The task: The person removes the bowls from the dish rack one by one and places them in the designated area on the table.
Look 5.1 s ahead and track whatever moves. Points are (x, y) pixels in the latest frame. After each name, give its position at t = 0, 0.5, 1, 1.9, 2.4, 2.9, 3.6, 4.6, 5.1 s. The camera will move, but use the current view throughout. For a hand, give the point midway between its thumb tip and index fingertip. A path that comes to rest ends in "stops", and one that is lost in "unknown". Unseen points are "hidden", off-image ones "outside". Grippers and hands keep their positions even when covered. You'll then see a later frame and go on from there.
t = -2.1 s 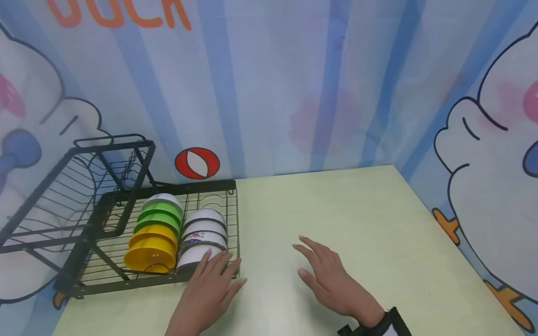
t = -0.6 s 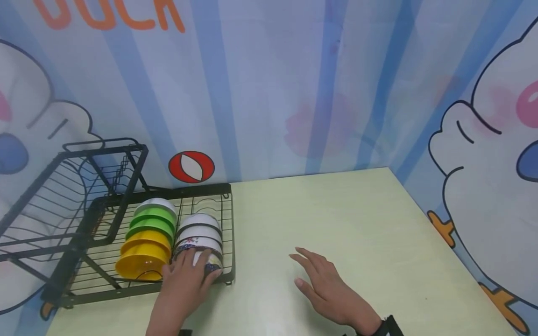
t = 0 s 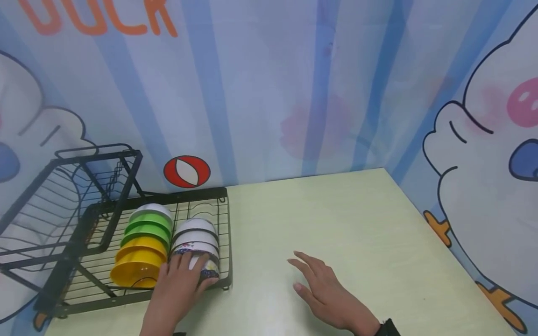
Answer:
white bowl with floral pattern: (197, 265) (197, 265) (197, 266) (198, 270) (198, 274) (201, 276) (215, 275) (249, 275) (258, 275)
left hand: (217, 261) (203, 261) (201, 259) (203, 262) (204, 266) (206, 268) (218, 266) (246, 264) (251, 266)

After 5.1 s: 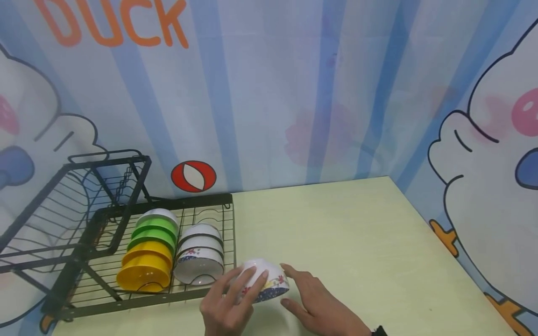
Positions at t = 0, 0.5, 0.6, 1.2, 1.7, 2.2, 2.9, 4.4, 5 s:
white bowl with floral pattern: (264, 280) (272, 282) (274, 284) (278, 286) (280, 288) (281, 290) (281, 296) (293, 270) (294, 266)
left hand: (256, 271) (263, 272) (264, 272) (266, 274) (268, 275) (267, 272) (274, 272) stops
right hand: (281, 273) (280, 273) (281, 271) (285, 273) (288, 273) (289, 273) (292, 271) (308, 261) (308, 258)

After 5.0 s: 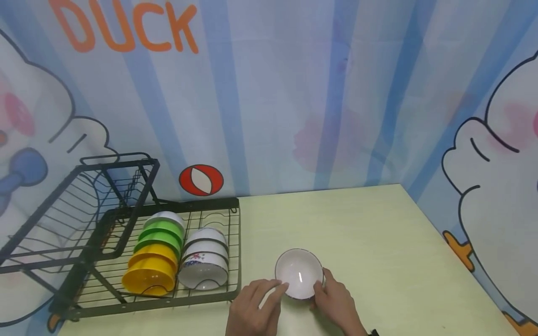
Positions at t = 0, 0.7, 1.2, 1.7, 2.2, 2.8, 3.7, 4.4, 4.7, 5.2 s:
left hand: (281, 281) (281, 281) (281, 281) (282, 284) (277, 281) (268, 275) (255, 269) (243, 263) (239, 262) (232, 261)
right hand: (314, 266) (314, 264) (314, 258) (321, 254) (314, 258) (312, 260) unknown

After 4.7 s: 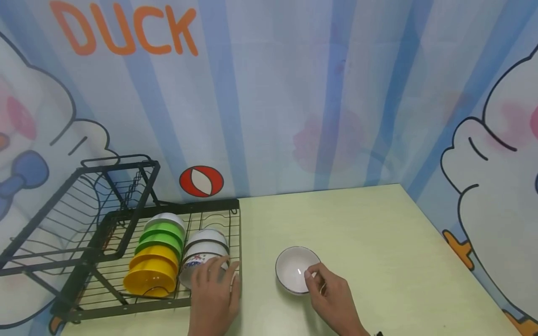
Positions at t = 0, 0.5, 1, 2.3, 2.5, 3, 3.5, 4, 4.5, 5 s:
left hand: (239, 263) (233, 262) (229, 261) (224, 260) (223, 259) (222, 260) (222, 261) (221, 265) (222, 266) (220, 270)

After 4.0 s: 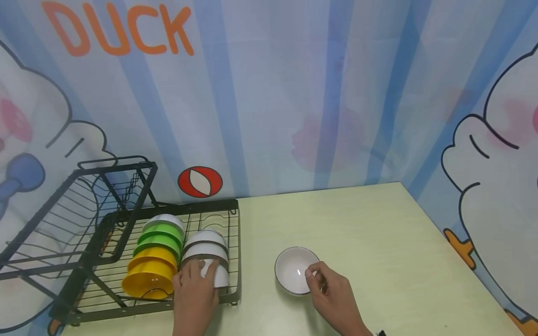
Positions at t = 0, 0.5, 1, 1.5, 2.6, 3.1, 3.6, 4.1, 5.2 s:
white bowl with floral pattern: (206, 274) (206, 274) (206, 277) (207, 279) (206, 279) (210, 280) (223, 276) (237, 269) (261, 256)
left hand: (220, 266) (221, 267) (219, 271) (217, 272) (210, 269) (213, 269) (227, 265) (237, 258) (253, 243)

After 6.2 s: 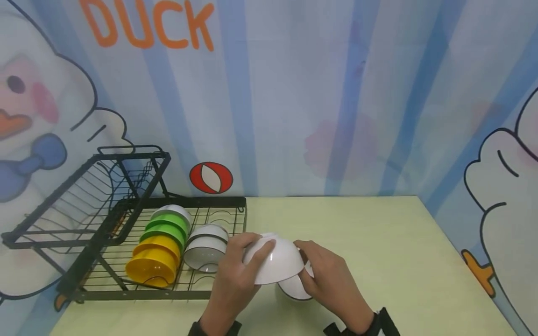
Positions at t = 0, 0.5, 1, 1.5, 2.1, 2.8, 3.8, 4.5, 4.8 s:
white bowl with floral pattern: (276, 259) (281, 261) (287, 256) (294, 253) (299, 256) (299, 256) (298, 265) stops
left hand: (269, 246) (271, 247) (273, 246) (280, 247) (273, 242) (266, 239) (253, 238) (246, 237) (235, 235)
right hand: (295, 249) (299, 247) (301, 242) (309, 238) (313, 242) (315, 244) (313, 252) stops

